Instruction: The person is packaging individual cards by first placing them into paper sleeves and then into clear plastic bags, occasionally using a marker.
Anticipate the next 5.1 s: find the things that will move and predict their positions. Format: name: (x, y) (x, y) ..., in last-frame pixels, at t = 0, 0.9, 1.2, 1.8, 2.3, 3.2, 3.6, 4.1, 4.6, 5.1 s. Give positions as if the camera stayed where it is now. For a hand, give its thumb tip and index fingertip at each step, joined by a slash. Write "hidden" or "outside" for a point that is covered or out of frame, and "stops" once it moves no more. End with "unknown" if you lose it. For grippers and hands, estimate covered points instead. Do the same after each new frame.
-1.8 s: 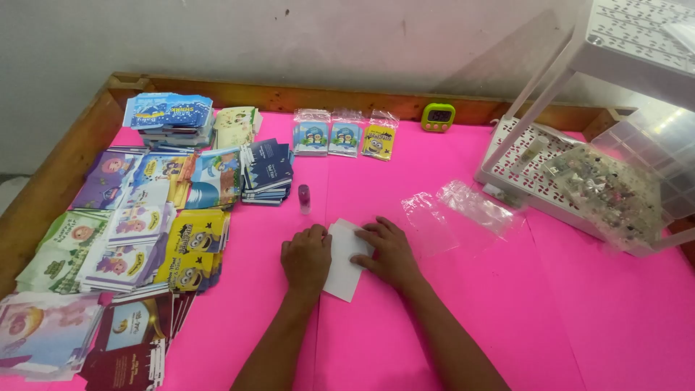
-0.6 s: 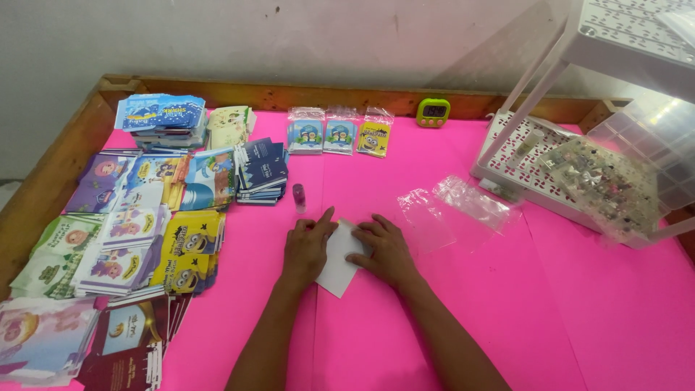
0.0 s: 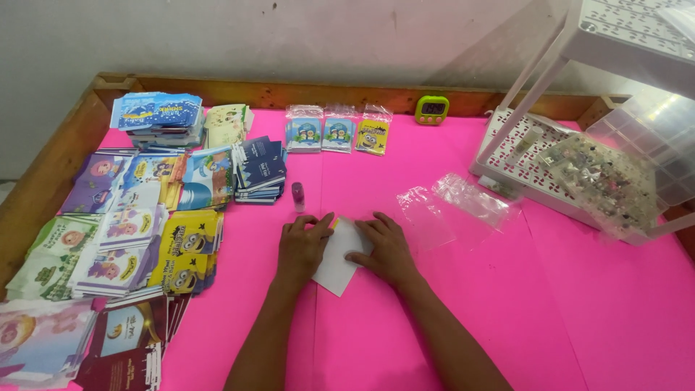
yellow Minions paper sleeve: (339, 256) (342, 256) (341, 256) (343, 251) (344, 250) (347, 238) stops
left hand: (327, 231)/(332, 220) (333, 235)/(341, 224) (334, 241)/(348, 228) (315, 238)/(334, 217) (311, 260)/(333, 232) (325, 247)/(322, 248) (328, 240)/(325, 235) (328, 238)/(325, 214) (335, 237)/(339, 231) (340, 238)/(347, 237)
right hand: (349, 255)/(356, 223) (346, 256)/(357, 237) (341, 263)/(358, 239) (345, 265)/(358, 229) (337, 293)/(336, 253) (362, 250)/(361, 216) (357, 242)/(370, 207) (355, 247)/(362, 211) (352, 246)/(355, 229) (362, 242)/(363, 214)

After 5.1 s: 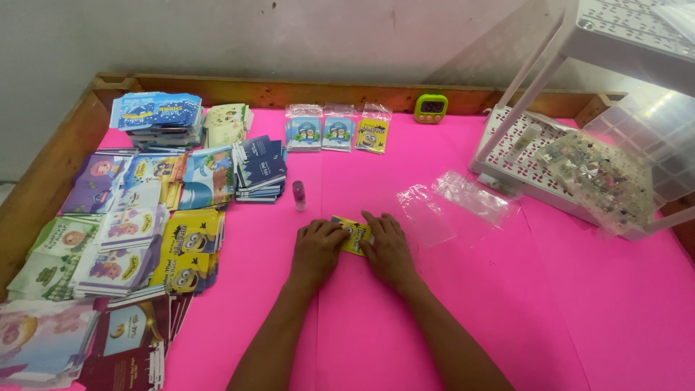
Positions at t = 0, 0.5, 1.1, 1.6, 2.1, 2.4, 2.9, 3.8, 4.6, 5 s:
yellow Minions paper sleeve: (350, 236) (348, 236) (347, 236) (348, 237) (351, 240) (355, 242) (361, 216) (354, 227) (349, 226) (357, 233)
clear plastic bag: (426, 215) (426, 215) (426, 215) (426, 215) (426, 215) (426, 215) (426, 215) (422, 213) (362, 239) (367, 258)
left hand: (341, 237)/(347, 236) (328, 236)/(343, 229) (352, 246)/(345, 215) (332, 242)/(344, 220) (331, 234)/(335, 209) (333, 237)/(324, 201) (362, 238)/(371, 229) (349, 239)/(356, 236) (350, 234)/(349, 235) (353, 240)/(352, 243)
right hand: (362, 240)/(363, 212) (360, 240)/(357, 222) (357, 241)/(358, 227) (359, 241)/(359, 222) (365, 244)/(371, 206) (377, 236)/(380, 204) (369, 229)/(363, 231) (404, 228)/(410, 216) (358, 237)/(364, 224) (374, 232)/(375, 216)

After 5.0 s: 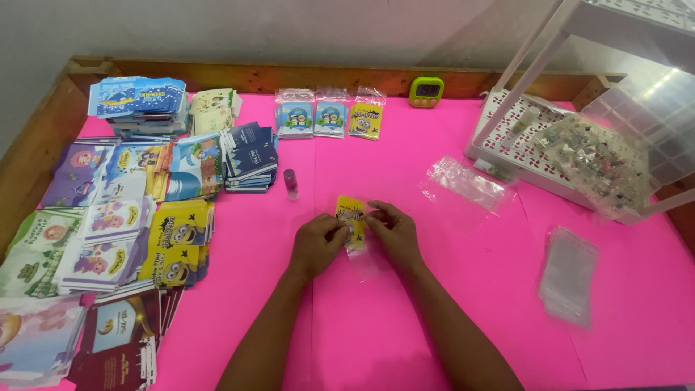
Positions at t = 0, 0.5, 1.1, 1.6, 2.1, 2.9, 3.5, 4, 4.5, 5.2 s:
yellow Minions paper sleeve: (351, 222) (335, 194) (346, 198) (345, 208) (345, 214) (354, 225) (359, 232) (361, 234) (364, 238) (368, 246)
left hand: (347, 229)/(346, 232) (333, 215)/(333, 195) (339, 224)/(344, 202) (331, 217)/(344, 215) (324, 211)/(312, 190) (331, 215)/(333, 204) (333, 218)/(337, 211) (334, 218)/(337, 206) (343, 227)/(343, 213) (350, 230)/(347, 224)
right hand: (368, 220)/(369, 204) (361, 229)/(360, 214) (359, 225)/(361, 218) (367, 220)/(367, 211) (363, 224)/(363, 219) (362, 242)/(362, 203) (362, 243)/(362, 201) (361, 242)/(363, 203) (364, 240)/(364, 205) (364, 239)/(365, 216)

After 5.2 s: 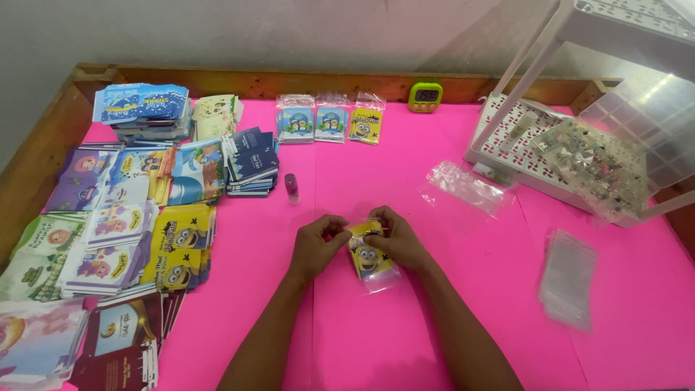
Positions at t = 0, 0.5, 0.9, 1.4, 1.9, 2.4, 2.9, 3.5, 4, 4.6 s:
yellow Minions paper sleeve: (368, 249) (365, 241) (364, 242) (367, 247) (367, 248) (366, 248) (366, 247) (360, 235) (371, 177) (365, 126)
clear plastic bag: (371, 256) (367, 247) (367, 247) (367, 246) (365, 245) (365, 245) (364, 242) (358, 230) (371, 174) (366, 121)
left hand: (350, 233)/(347, 227) (341, 229)/(345, 224) (348, 231)/(346, 225) (349, 232)/(347, 225) (347, 229)/(344, 232) (352, 231)/(352, 223) (351, 233)/(350, 222) (341, 225)/(338, 210) (334, 219)/(332, 204) (334, 225)/(338, 215)
right hand: (365, 242)/(365, 220) (362, 251)/(361, 208) (364, 244)/(361, 212) (369, 245)/(367, 212) (363, 245)/(360, 211) (359, 243)/(357, 212) (359, 243)/(361, 209) (367, 239)/(367, 204) (374, 205)/(377, 178) (368, 149)/(372, 128)

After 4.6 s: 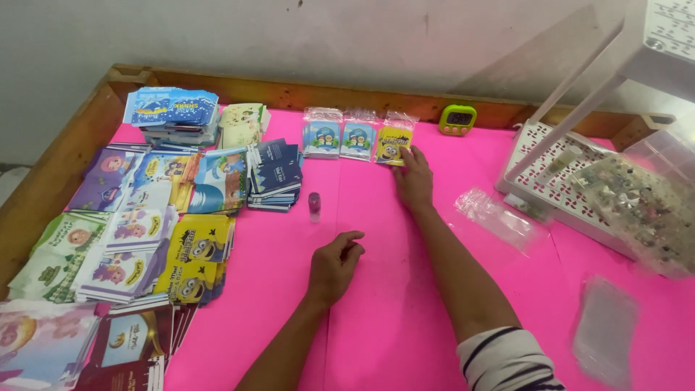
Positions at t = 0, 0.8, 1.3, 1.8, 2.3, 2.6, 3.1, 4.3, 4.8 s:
yellow Minions paper sleeve: (194, 258) (194, 258) (194, 258) (194, 258) (194, 258) (195, 257) (331, 267) (373, 278) (367, 271)
purple glue stick: (314, 207) (314, 207) (314, 207) (314, 207) (314, 207) (314, 207) (314, 207) (314, 207) (333, 213)
left hand: (357, 249)/(362, 239) (358, 251)/(362, 242) (359, 250)/(364, 241) (357, 247)/(363, 241) (249, 240)/(224, 216) (229, 242)/(228, 230) (320, 245)/(319, 226) (328, 222)/(300, 203) (337, 219)/(332, 214)
right hand: (395, 169)/(401, 148) (372, 178)/(380, 163) (373, 179)/(379, 164) (378, 183)/(391, 173) (384, 221)/(395, 214) (387, 244)/(396, 237) (389, 251)/(392, 244) (389, 247)/(385, 243) (381, 252)/(382, 240)

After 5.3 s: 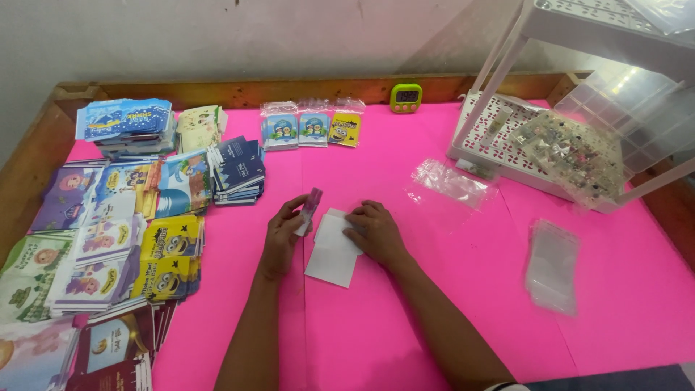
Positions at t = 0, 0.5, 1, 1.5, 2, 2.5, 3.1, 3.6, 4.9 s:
yellow Minions paper sleeve: (336, 248) (335, 248) (335, 247) (335, 248) (336, 248) (341, 243) (339, 270) stops
purple glue stick: (308, 211) (319, 219) (308, 212) (318, 208) (317, 218) (318, 219) (328, 217) (335, 214) (300, 221)
left hand: (301, 217)/(309, 197) (323, 214)/(320, 208) (320, 210)/(312, 205) (326, 207)/(320, 198) (321, 218)/(321, 212) (328, 214)/(323, 210) (342, 218)/(331, 210) (347, 218)/(335, 210) (310, 222)/(307, 219)
right hand: (347, 230)/(347, 218) (347, 230)/(347, 217) (348, 229)/(346, 217) (347, 230)/(347, 218) (346, 230)/(346, 217) (355, 231)/(361, 189) (343, 250)/(356, 188) (342, 249)/(351, 194) (343, 248)/(348, 199)

